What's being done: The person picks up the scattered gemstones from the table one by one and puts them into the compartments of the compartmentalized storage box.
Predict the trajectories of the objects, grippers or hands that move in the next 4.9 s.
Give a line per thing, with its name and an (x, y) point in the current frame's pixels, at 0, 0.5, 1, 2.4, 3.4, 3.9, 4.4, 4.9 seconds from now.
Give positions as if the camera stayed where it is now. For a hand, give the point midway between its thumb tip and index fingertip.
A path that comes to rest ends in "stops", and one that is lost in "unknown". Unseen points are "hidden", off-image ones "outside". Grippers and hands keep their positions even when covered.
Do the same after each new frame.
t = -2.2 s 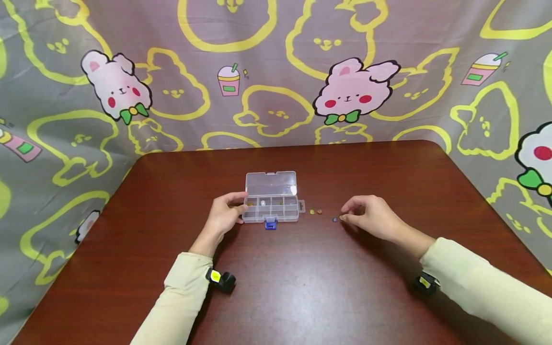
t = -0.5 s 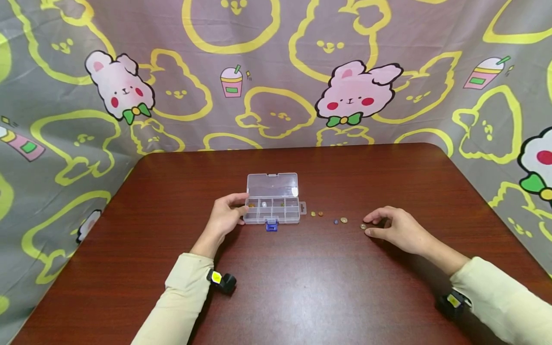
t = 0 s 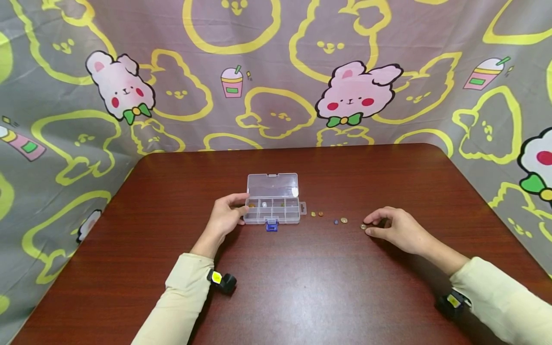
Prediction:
small gray-green gemstone: (363, 227) (363, 227) (363, 227) (363, 227) (353, 220) (342, 217) (330, 214) (318, 210)
right hand: (367, 228) (366, 228) (365, 229) (365, 230) (355, 223) (345, 220) (332, 218) (319, 213)

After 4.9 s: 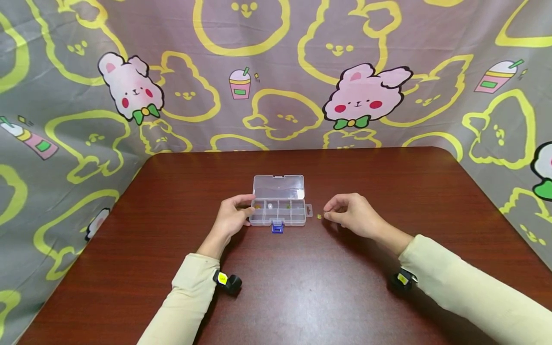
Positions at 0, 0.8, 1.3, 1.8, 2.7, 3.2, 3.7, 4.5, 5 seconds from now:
small gray-green gemstone: (324, 213) (308, 204) (303, 201) (299, 200) hidden hidden hidden hidden hidden
right hand: (326, 215) (310, 207) (304, 203) (300, 201) (302, 201) (312, 204) (331, 211) (350, 223) (352, 225)

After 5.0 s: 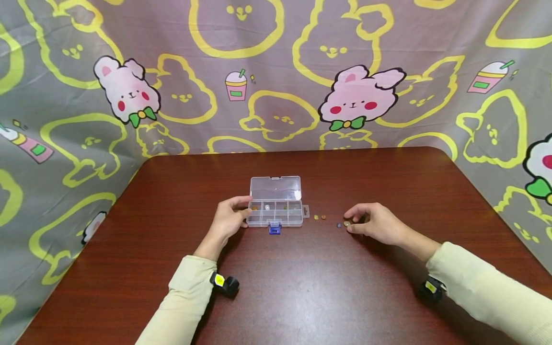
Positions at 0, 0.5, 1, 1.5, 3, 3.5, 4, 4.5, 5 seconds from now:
pale yellow round gemstone: (347, 223) (347, 223) (347, 223) (346, 224) (345, 219) (335, 219) (320, 215) (306, 212) (294, 212)
right hand: (348, 225) (347, 226) (347, 227) (347, 227) (347, 221) (336, 220) (320, 218) (307, 214) (294, 215)

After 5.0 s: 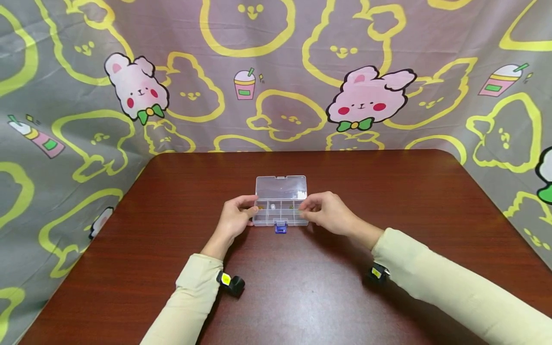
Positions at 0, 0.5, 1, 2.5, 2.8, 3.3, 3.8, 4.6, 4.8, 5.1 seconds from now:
pale yellow round gemstone: (300, 212) (290, 211) (281, 212) (258, 212) (259, 214) (260, 217) stops
right hand: (301, 215) (289, 214) (280, 215) (259, 214) (259, 215) (263, 215) (276, 217) (316, 217) (326, 221) (341, 228)

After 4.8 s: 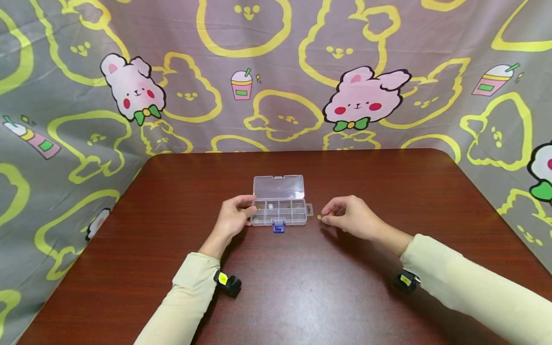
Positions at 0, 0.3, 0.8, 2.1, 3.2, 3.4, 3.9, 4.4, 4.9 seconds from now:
small blue gemstone: hidden hidden (343, 225) (342, 225) (343, 226) (343, 226) (342, 226) (337, 224) (330, 221)
right hand: (324, 220) (339, 227) (344, 229) (343, 228) (343, 229) (343, 229) (344, 229) (340, 228) (332, 224)

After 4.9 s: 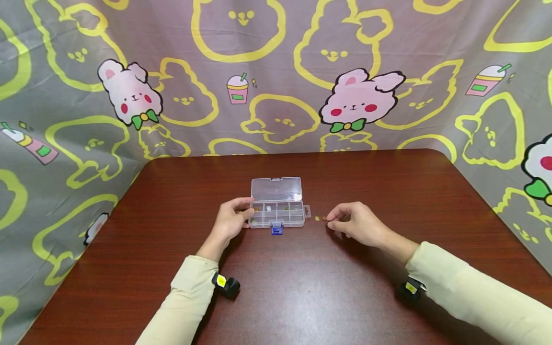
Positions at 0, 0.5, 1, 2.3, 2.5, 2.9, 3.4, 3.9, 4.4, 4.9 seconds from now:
small blue gemstone: (328, 222) (316, 220) (306, 218) (286, 213) (283, 212) (276, 213) (269, 213) hidden hidden hidden
right hand: (329, 225) (318, 223) (306, 221) (286, 216) (283, 215) (275, 214) (268, 215) (268, 214) (278, 213) (299, 210)

